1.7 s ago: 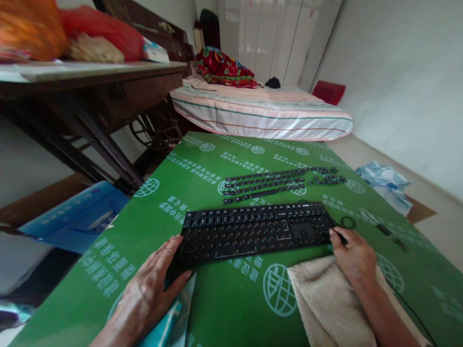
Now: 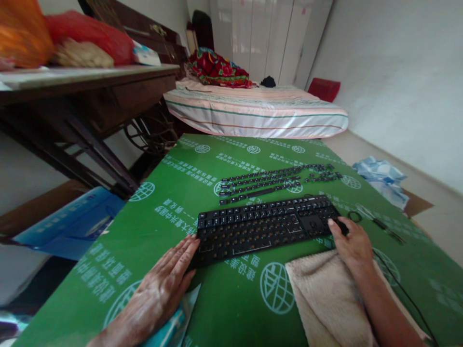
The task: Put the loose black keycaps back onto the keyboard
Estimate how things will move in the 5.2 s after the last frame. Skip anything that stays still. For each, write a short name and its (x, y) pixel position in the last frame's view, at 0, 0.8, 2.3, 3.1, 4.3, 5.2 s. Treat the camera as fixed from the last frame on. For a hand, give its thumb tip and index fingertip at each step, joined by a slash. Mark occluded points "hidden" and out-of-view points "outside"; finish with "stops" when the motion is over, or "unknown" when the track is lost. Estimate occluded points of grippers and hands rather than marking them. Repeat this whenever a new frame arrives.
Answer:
left hand: (193, 276)/(197, 244) (196, 273)/(202, 243) (173, 247)/(176, 227) (209, 253)/(203, 228) (214, 238)/(206, 222) (216, 238)/(208, 221)
right hand: (331, 221)/(337, 218) (344, 218)/(347, 211) (349, 221)/(353, 216) (348, 219)/(350, 214) (342, 212)/(344, 207) (339, 213)/(342, 207)

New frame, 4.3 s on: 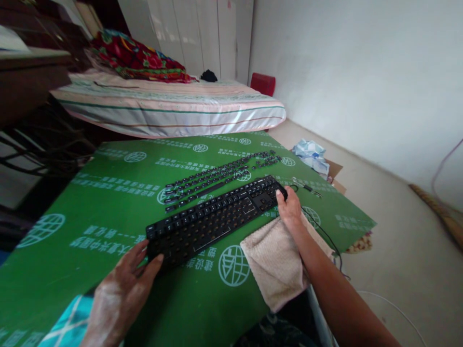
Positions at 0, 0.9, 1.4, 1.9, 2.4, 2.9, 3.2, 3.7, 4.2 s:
right hand: (279, 191)/(283, 187) (277, 192)/(281, 187) (272, 195)/(277, 185) (236, 220)/(236, 203) (227, 261)/(220, 252) (209, 270)/(198, 269) (202, 272)/(191, 274) (200, 272)/(193, 278) (192, 267)/(184, 274)

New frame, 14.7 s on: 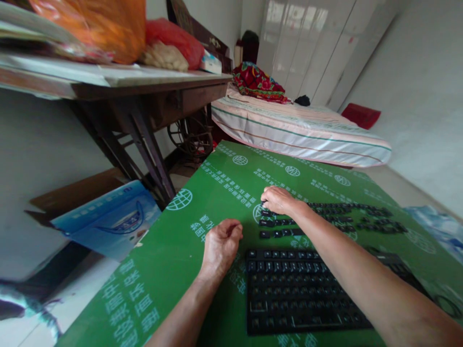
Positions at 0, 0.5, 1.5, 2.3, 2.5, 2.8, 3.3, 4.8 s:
black keycap: (263, 203) (257, 206) (262, 242) (256, 245) (257, 248) (259, 252) hidden hidden
left hand: (242, 226)/(242, 226) (251, 227)/(251, 228) (267, 245)/(264, 253) (259, 240)/(257, 247) (259, 243)/(257, 247) (263, 250)/(259, 251) (264, 276)/(264, 241) (261, 285)/(269, 250)
right hand: (264, 205)/(265, 207) (258, 208)/(258, 211) (264, 246)/(258, 241) (263, 275)/(257, 270) (264, 279)/(259, 273) (263, 281)/(257, 275) (263, 282)/(258, 275) (268, 288)/(259, 277)

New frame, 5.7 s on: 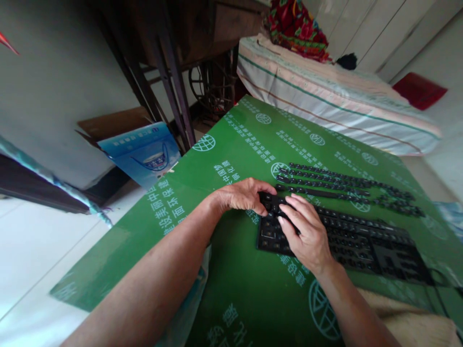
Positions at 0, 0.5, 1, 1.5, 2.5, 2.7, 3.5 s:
right hand: (283, 220)/(277, 206) (292, 217)/(284, 205) (293, 216)/(286, 204) (293, 214)/(287, 203) (296, 212)/(290, 203) stops

